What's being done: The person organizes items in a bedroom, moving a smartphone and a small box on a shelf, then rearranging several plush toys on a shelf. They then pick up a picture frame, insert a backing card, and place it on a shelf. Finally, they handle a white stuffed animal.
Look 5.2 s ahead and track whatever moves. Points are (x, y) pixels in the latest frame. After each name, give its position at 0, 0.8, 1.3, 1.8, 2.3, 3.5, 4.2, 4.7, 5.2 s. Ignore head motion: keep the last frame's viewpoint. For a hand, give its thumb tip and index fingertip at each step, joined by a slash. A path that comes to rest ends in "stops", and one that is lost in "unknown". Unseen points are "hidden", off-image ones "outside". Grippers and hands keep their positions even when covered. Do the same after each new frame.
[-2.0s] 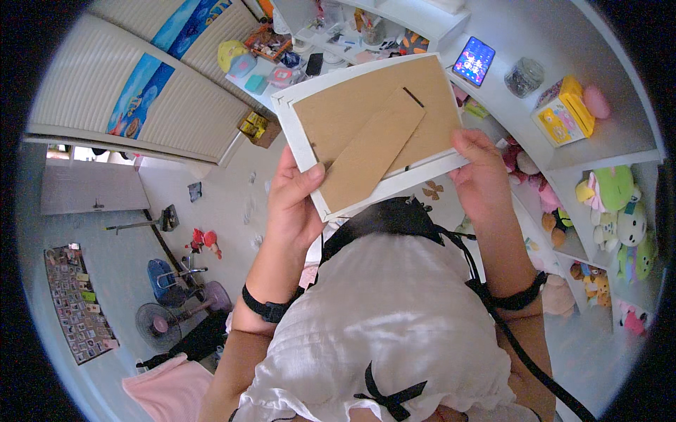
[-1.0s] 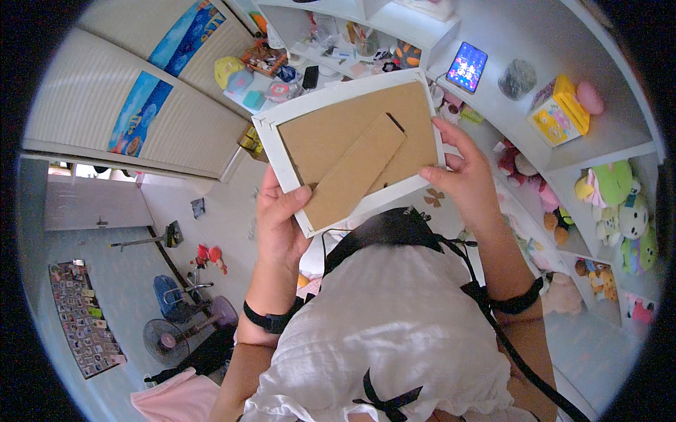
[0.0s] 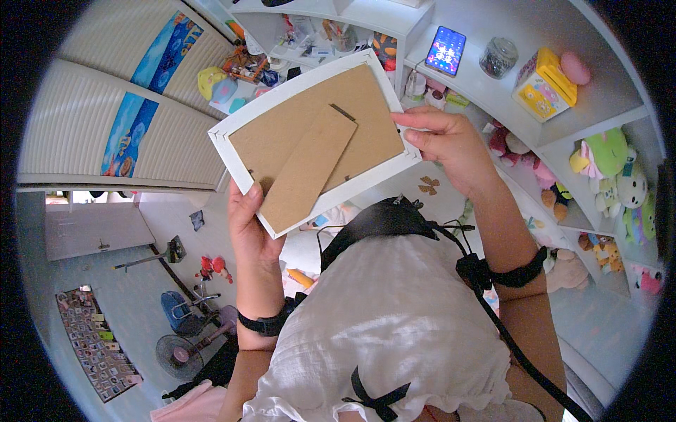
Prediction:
white picture frame with brown cardboard backing: (315, 142) (330, 158) (338, 151) (369, 161) (389, 205) (385, 206) (380, 202) (389, 199) (380, 194)
left hand: (257, 188)/(252, 156) (285, 206)/(265, 163) (296, 211)/(270, 163) (291, 157)/(285, 133) (348, 201)/(368, 192) (354, 187)/(358, 166) (354, 188)/(362, 153) (366, 192)/(365, 160) (364, 177)/(364, 159)
right hand: (406, 135)/(392, 116) (417, 120)/(416, 129) (425, 128)/(429, 117) (431, 148)/(436, 129) (429, 193)/(427, 175) (429, 177)/(414, 146) (427, 170)/(414, 135) (430, 164)/(415, 143) (436, 176)/(420, 157)

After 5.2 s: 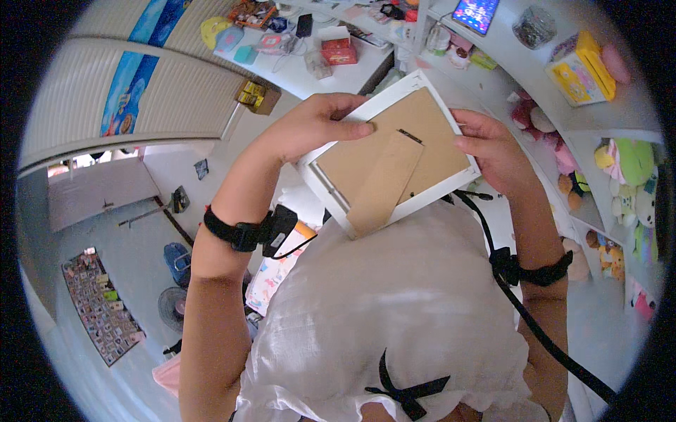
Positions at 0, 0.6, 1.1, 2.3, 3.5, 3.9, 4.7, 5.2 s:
left hand: (373, 133)/(374, 112) (371, 141)/(377, 116) (360, 155)/(379, 123) (362, 137)/(375, 119) (373, 145)/(380, 123) (369, 139)/(376, 118) (349, 186)/(362, 121) (344, 189)/(351, 122)
right hand: (458, 142)/(440, 117) (452, 137)/(444, 125) (449, 142)/(438, 131) (451, 139)/(441, 121) (459, 159)/(446, 128) (461, 143)/(445, 121) (458, 140)/(446, 117) (453, 138)/(440, 118)

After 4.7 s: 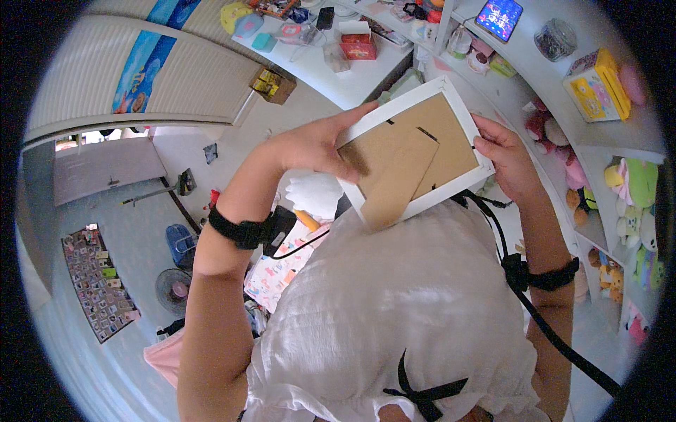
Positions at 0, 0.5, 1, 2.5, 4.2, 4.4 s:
white picture frame with brown cardboard backing: (412, 153) (408, 153) (411, 152) (441, 142) (333, 133) (327, 124)
left hand: (361, 178)/(379, 114) (356, 180)/(369, 114) (386, 136)/(390, 90) (483, 102)/(477, 85) (333, 83)/(345, 87) (330, 76)/(342, 79)
right hand: (473, 142)/(463, 118) (469, 140)/(457, 118) (474, 128)/(459, 114) (485, 85)/(465, 91) (504, 19)/(510, 10) (504, 21)/(513, 12)

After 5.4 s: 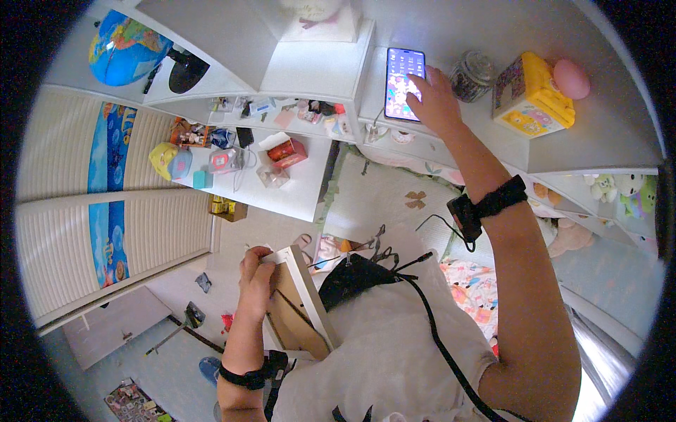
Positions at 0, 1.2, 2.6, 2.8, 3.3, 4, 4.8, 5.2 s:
white picture frame with brown cardboard backing: (297, 302) (295, 306) (293, 309) (293, 307) (293, 310) (306, 299) (344, 301) (350, 293)
left hand: (268, 266)/(270, 252) (264, 266)/(265, 260) (260, 271)/(262, 266) (261, 271)/(263, 266) (257, 275)/(256, 267) (284, 251)/(279, 241) (343, 241)/(344, 229) (347, 263)/(360, 235)
right hand: (411, 94)/(410, 75) (409, 85)/(412, 68) (413, 99)/(415, 81) (415, 99)/(418, 81) (418, 95)/(427, 86) (314, 234)/(312, 221) (363, 241)/(351, 242) (380, 220)/(365, 231)

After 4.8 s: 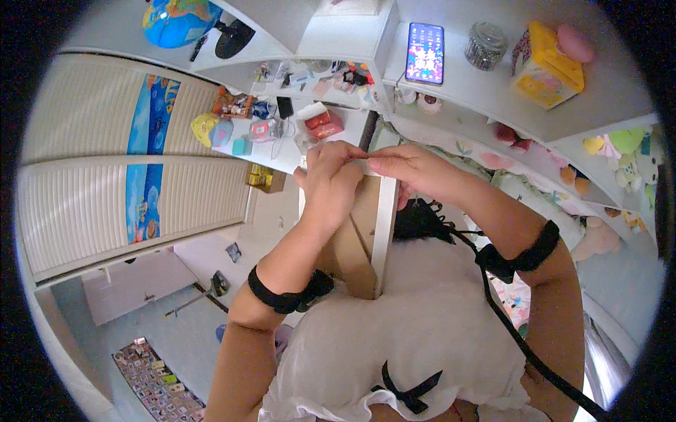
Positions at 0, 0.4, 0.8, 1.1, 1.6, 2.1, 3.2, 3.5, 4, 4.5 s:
white picture frame with brown cardboard backing: (352, 227) (357, 216) (370, 227) (368, 236) (364, 210) (343, 204) (402, 85) (307, 20) outside hidden
left hand: (355, 167)/(359, 160) (356, 185)/(369, 158) (376, 185)/(380, 169) (374, 179)/(377, 166) (328, 139)/(323, 148) (309, 135)/(305, 144) (346, 117)/(321, 51) (318, 124)/(261, 57) (250, 111)/(154, 52) unknown
right hand: (371, 163)/(364, 173) (386, 143)/(377, 162) (394, 153)/(386, 172) (392, 164)/(384, 178) (378, 129)/(366, 128) (375, 198)/(375, 152) (431, 147)/(442, 112) (363, 100)/(378, 55) (126, 89)/(144, 22) unknown

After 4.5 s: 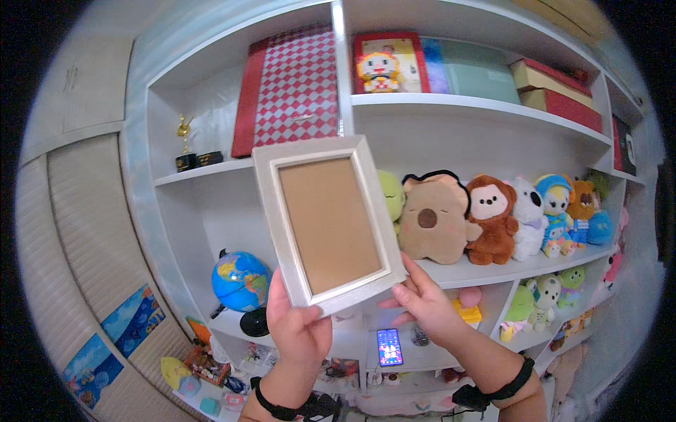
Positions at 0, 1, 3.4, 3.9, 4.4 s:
white picture frame with brown cardboard backing: (328, 225) (463, 60) hidden hidden hidden
left hand: (320, 314)/(299, 251) (335, 264)/(339, 259) unknown
right hand: (393, 291)/(400, 261) (490, 71)/(486, 71) (522, 204)/(513, 174) unknown

